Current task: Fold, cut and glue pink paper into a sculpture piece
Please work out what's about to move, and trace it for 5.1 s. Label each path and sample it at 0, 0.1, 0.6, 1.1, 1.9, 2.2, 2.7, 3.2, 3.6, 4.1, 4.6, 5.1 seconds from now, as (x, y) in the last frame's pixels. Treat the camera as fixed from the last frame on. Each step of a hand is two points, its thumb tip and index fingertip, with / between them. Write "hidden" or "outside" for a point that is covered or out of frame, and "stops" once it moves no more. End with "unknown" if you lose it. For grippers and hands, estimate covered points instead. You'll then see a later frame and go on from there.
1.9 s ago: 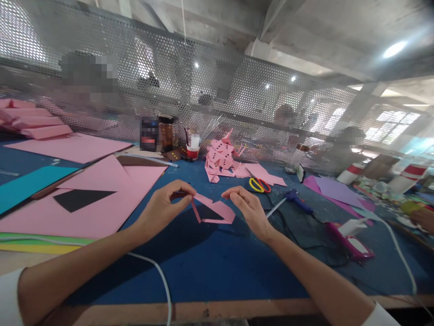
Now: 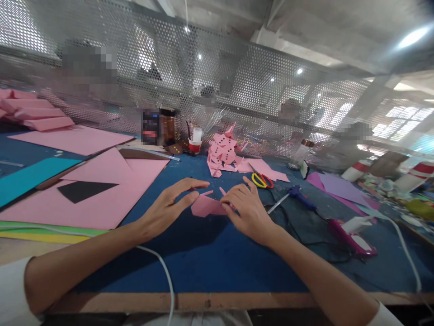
folded pink paper piece: (212, 206) (212, 207) (213, 209) (217, 208) (199, 175) (194, 173) (187, 166) (191, 170) (199, 186) (197, 189) stops
blue hot glue gun: (297, 193) (297, 193) (297, 193) (297, 193) (296, 191) (295, 191) (296, 192) (298, 166) (256, 170) (245, 193) (232, 199) (231, 199)
left hand: (200, 192)/(210, 189) (199, 193)/(211, 189) (199, 197)/(208, 198) (201, 197)/(204, 200) (183, 172)/(182, 175) (177, 170)/(177, 174) (172, 165)/(172, 170) (175, 169)/(174, 176) (184, 181)/(184, 184) (183, 184)/(189, 184) (186, 184)/(187, 183) (187, 185)/(188, 185)
right hand: (225, 204)/(220, 206) (225, 204)/(219, 205) (224, 202)/(219, 203) (225, 198)/(222, 199) (291, 178)/(295, 172) (300, 196)/(303, 190) (300, 199)/(303, 192) (293, 172)/(296, 169) (243, 177)/(243, 177) (231, 203)/(232, 201) (226, 211)/(232, 210) (223, 212)/(234, 212)

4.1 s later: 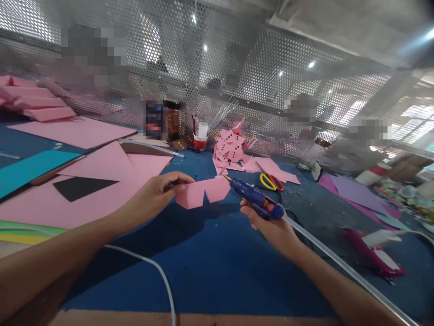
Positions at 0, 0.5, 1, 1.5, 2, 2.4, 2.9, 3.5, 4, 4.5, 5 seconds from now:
folded pink paper piece: (203, 191) (201, 190) (202, 193) (202, 194) (202, 193) (202, 193) (202, 193) (199, 185) (170, 161) (159, 161) (162, 163)
blue hot glue gun: (258, 199) (243, 205) (241, 205) (240, 206) (240, 205) (240, 205) (240, 205) (248, 197) (240, 172) (216, 169) (214, 170)
left hand: (187, 185)/(194, 185) (191, 185)/(191, 183) (192, 187)/(193, 186) (192, 188)/(194, 186) (192, 188)/(193, 186) (191, 188)/(193, 186) (192, 188)/(194, 186) (188, 181)/(190, 180) (159, 159)/(161, 155) (147, 158)/(149, 156) (150, 162)/(151, 160)
right hand: (241, 209)/(241, 205) (234, 218)/(240, 216) (232, 219)/(243, 219) (232, 217)/(246, 220) (232, 217)/(249, 221) (232, 217)/(250, 221) (233, 216)/(250, 221) (233, 212)/(234, 210) (230, 188)/(231, 187) (213, 184)/(215, 185) (211, 184)/(215, 186)

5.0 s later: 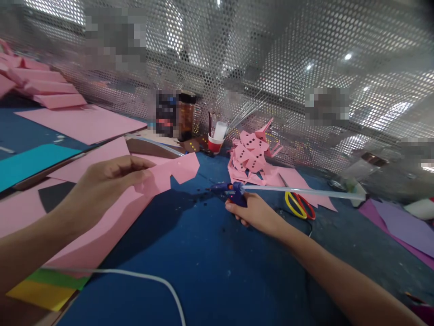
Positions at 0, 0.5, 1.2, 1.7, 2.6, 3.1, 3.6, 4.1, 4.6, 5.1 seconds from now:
folded pink paper piece: (168, 174) (169, 176) (183, 198) (189, 213) (192, 216) (191, 217) (191, 218) (190, 214) stops
blue hot glue gun: (232, 191) (232, 189) (264, 235) (246, 247) (242, 242) (241, 240) (241, 242) stops
tiny black paper square: hidden hidden (216, 199) (208, 205) stops
left hand: (153, 174)/(155, 169) (153, 174)/(156, 170) (167, 195)/(174, 189) (173, 208)/(179, 202) (177, 211)/(180, 204) (176, 213)/(181, 205) (177, 213)/(180, 206) (176, 209)/(179, 202) stops
right hand: (225, 204)/(229, 206) (228, 203)/(229, 206) (248, 256)/(246, 243) (245, 264)/(241, 249) (245, 261)/(239, 244) (246, 258)/(240, 242) (244, 260)/(238, 244) (246, 262)/(241, 247) (247, 262)/(242, 247) (247, 263)/(244, 253)

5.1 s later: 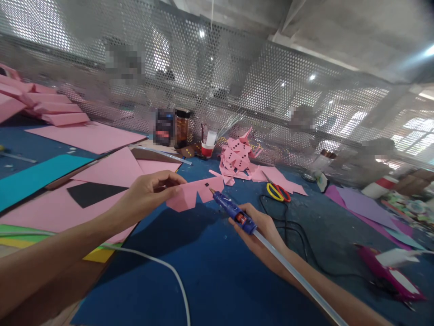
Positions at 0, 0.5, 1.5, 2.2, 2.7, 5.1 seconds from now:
blue hot glue gun: (235, 212) (234, 211) (233, 212) (234, 212) (235, 211) (222, 187)
right hand: (238, 224)/(235, 217) (236, 224)/(236, 221) (240, 226)/(237, 219) (240, 226)/(238, 219) (237, 223)/(239, 221) (218, 198)/(223, 202)

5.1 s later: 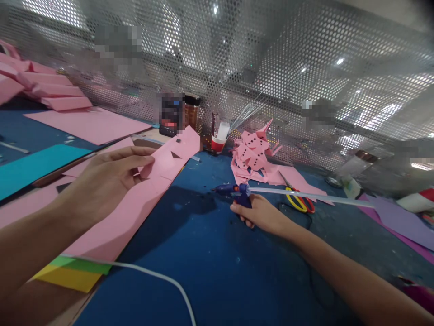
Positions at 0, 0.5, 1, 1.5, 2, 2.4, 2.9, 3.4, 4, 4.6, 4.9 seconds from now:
folded pink paper piece: hidden hidden hidden (195, 184) (200, 198) (202, 200) (203, 203) (202, 202) (203, 206) stops
blue hot glue gun: (235, 192) (235, 191) (243, 194) (264, 238) (253, 240) (252, 239) stops
tiny black paper square: hidden hidden hidden (206, 174) (214, 187) (217, 191) (218, 194) (217, 193) (219, 196) (217, 195) (219, 198)
right hand: (230, 207)/(235, 210) (229, 205)/(235, 209) (235, 206)/(238, 209) (257, 246)/(257, 239) (262, 253)/(251, 238) (263, 251)/(251, 237) (262, 251)/(250, 235) (265, 251)/(253, 235) (263, 251)/(252, 234) stops

